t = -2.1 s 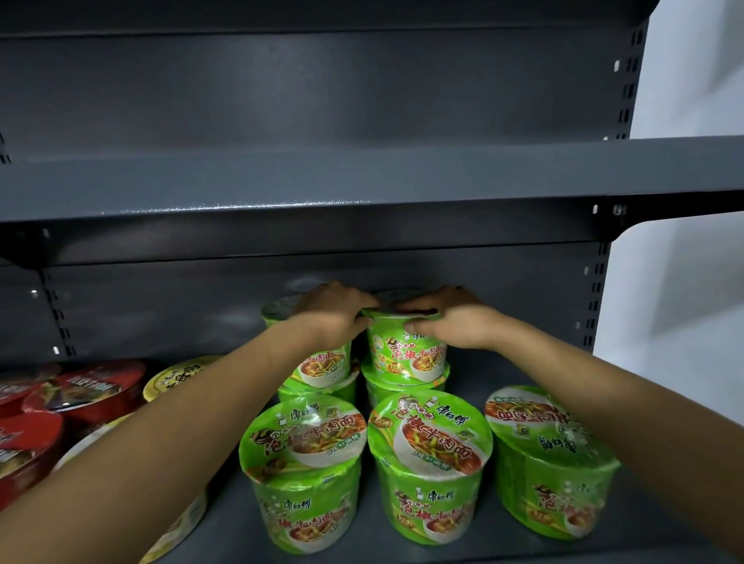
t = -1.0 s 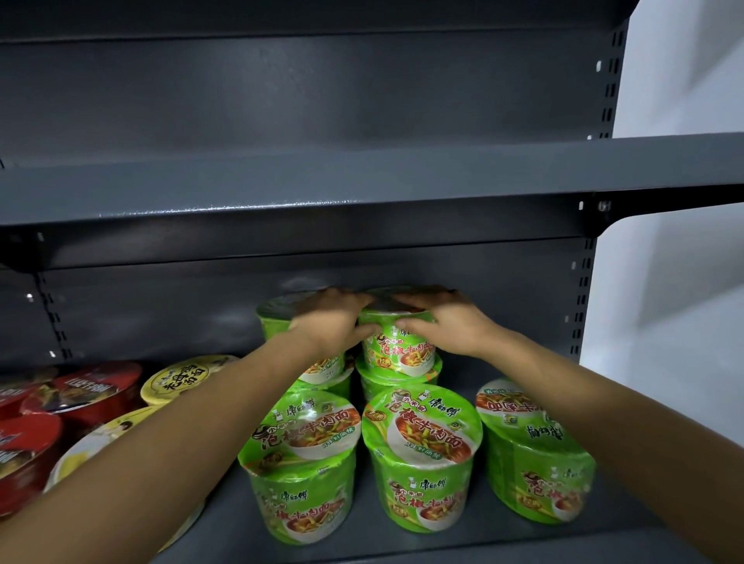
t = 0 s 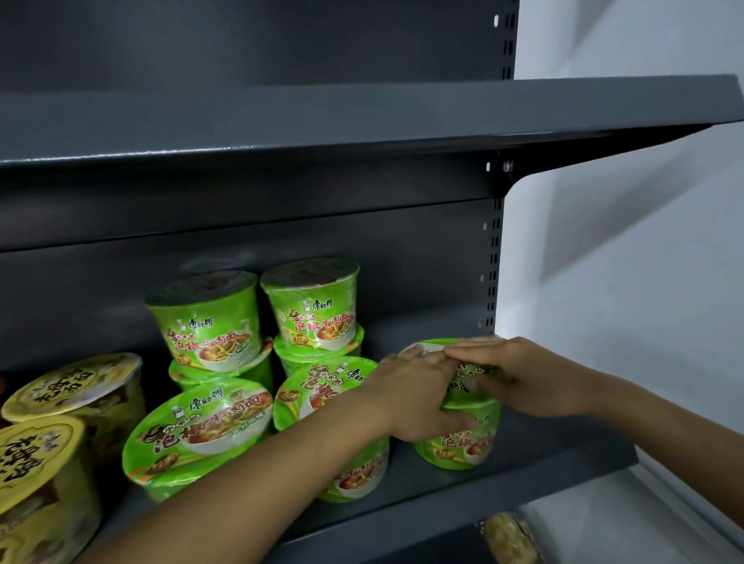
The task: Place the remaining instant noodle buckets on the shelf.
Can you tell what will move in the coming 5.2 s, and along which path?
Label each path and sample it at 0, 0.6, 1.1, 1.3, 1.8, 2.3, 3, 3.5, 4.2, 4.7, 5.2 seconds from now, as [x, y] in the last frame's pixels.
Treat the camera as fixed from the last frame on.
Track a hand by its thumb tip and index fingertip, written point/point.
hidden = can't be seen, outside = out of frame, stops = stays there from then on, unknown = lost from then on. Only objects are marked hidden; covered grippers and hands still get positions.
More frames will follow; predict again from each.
green instant noodle bucket: [456, 413] [456, 393] [439, 341] [428, 326] [365, 339] [326, 353] [327, 363] [331, 359] [332, 358] [335, 359] [311, 375]
left hand: [474, 421]/[461, 348] [468, 364]/[466, 346] [438, 297]/[434, 284] [425, 280]/[421, 267] [355, 293]/[356, 275] [311, 331]/[311, 303] [307, 345]/[308, 315] [315, 342]/[315, 312] [317, 343]/[314, 315] [318, 340]/[315, 306] [164, 351]/[180, 324]
right hand: [465, 380]/[434, 345] [470, 371]/[450, 344] [443, 298]/[438, 283] [432, 280]/[429, 269] [365, 300]/[366, 277] [322, 341]/[327, 303] [326, 351]/[325, 315] [335, 348]/[333, 311] [334, 351]/[330, 313] [333, 348]/[326, 303] [197, 361]/[199, 319]

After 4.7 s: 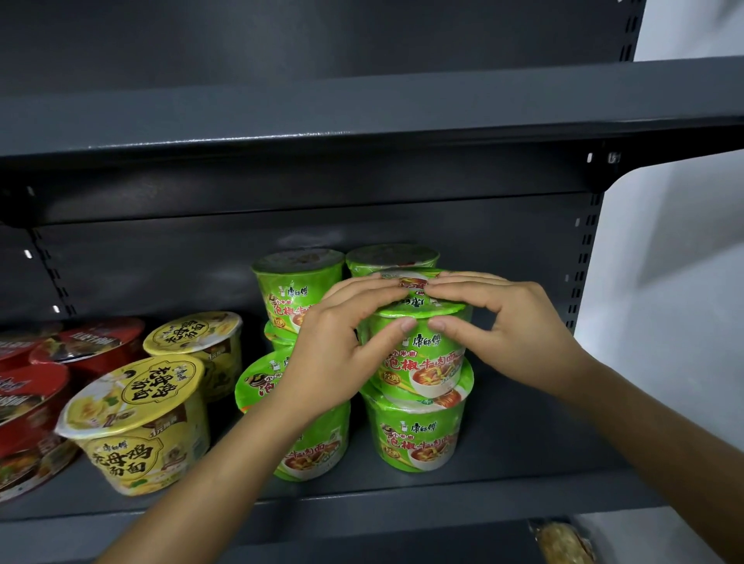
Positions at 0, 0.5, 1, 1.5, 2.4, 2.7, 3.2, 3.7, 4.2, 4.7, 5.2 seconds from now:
green instant noodle bucket: [417, 337] [371, 352] stops
left hand: [413, 315]/[409, 284] [290, 306]/[297, 287] outside outside unknown
right hand: [424, 324]/[419, 282] [320, 317]/[314, 284] outside unknown

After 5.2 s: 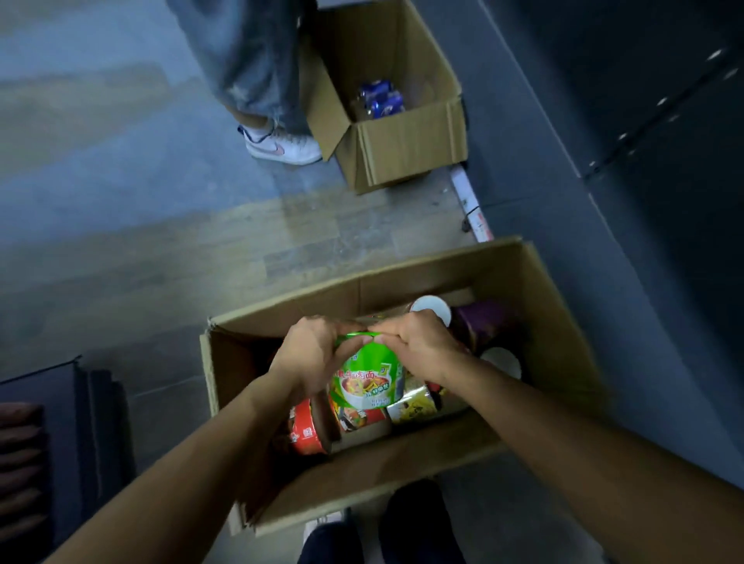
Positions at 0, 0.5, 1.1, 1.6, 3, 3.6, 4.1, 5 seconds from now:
green instant noodle bucket: [366, 372] [501, 395] hidden hidden hidden hidden hidden hidden
left hand: [373, 335]/[368, 333] [588, 322]/[610, 327] unknown
right hand: [377, 335]/[366, 328] [628, 327]/[568, 299] unknown

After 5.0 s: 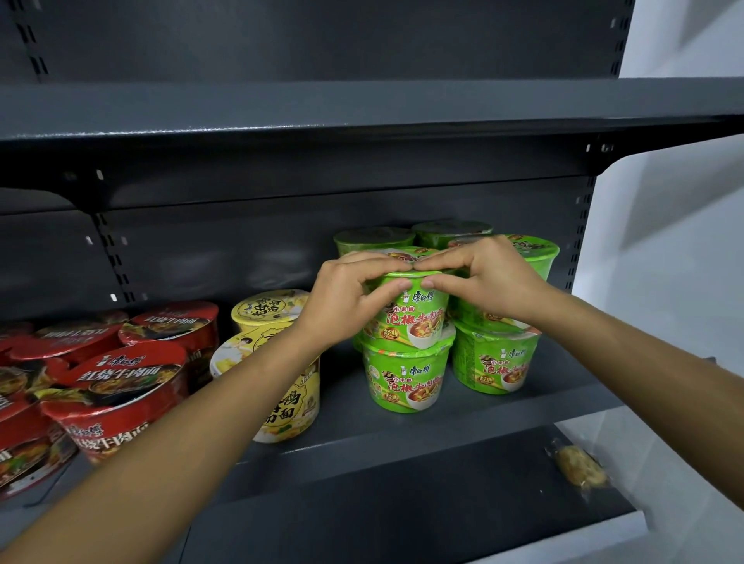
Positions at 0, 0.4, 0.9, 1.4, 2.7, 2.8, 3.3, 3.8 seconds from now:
left hand: [408, 278]/[409, 262] [408, 282]/[408, 262] [399, 281]/[405, 262] [397, 281]/[403, 263] [348, 283]/[342, 258] [319, 290]/[314, 265] outside outside
right hand: [421, 283]/[412, 263] [421, 285]/[410, 260] [427, 283]/[417, 262] [424, 282]/[415, 263] [361, 279]/[354, 253] [326, 286]/[318, 257] outside outside

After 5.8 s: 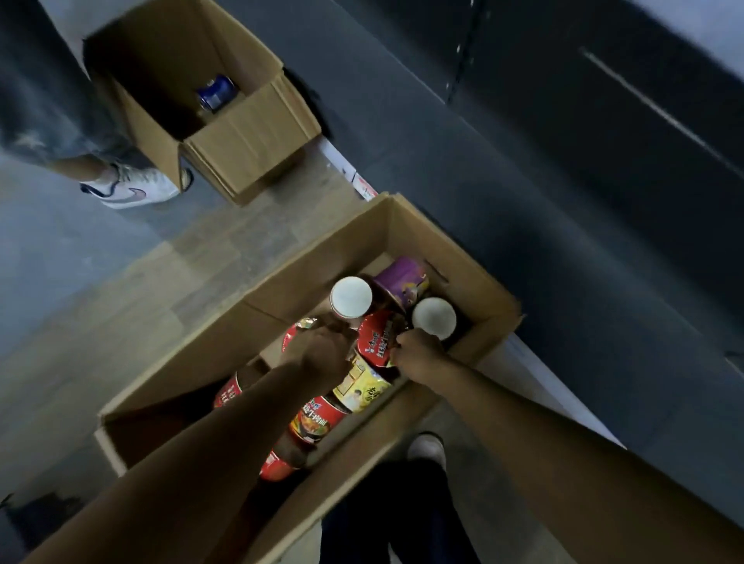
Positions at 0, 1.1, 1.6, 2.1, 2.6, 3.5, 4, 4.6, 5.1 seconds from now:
yellow instant noodle bucket: [360, 384] [356, 393] [361, 379] [525, 305] hidden hidden hidden hidden hidden
right hand: [389, 348]/[401, 339] [375, 363]/[378, 363] [394, 338]/[394, 334] [638, 130]/[568, 179] unknown

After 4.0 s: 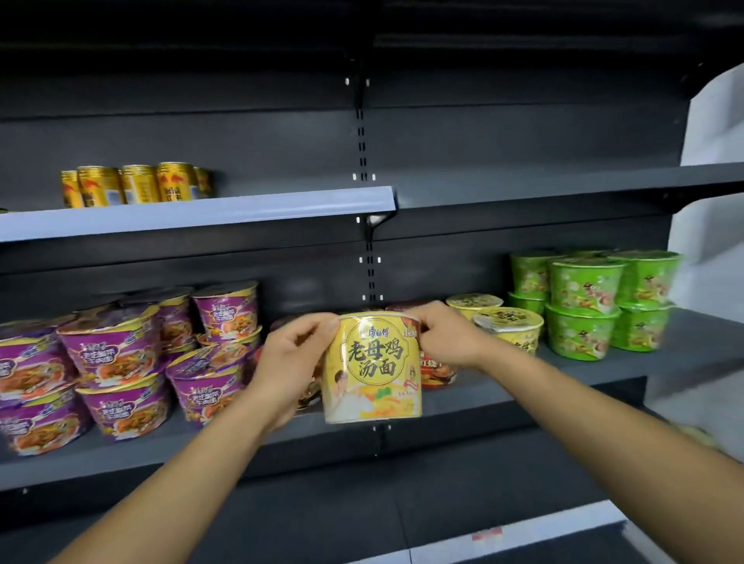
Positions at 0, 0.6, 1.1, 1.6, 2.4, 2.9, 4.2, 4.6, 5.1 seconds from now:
yellow instant noodle bucket: [372, 367] [429, 313] [451, 293] [481, 272] [495, 274] stops
left hand: [332, 322]/[345, 320] [404, 278]/[413, 279] [440, 272]/[442, 265] [466, 257]/[461, 251] [472, 265]/[466, 262] [468, 268]/[464, 263] [465, 270]/[462, 264] [462, 279]/[464, 264] [458, 285]/[460, 261]
right hand: [426, 341]/[408, 353] [431, 290]/[422, 278] [455, 278]/[450, 266] [478, 262]/[473, 251] [485, 269]/[498, 272] [480, 272]/[474, 263] [479, 271]/[474, 261] [481, 272]/[479, 263] [488, 268]/[486, 275]

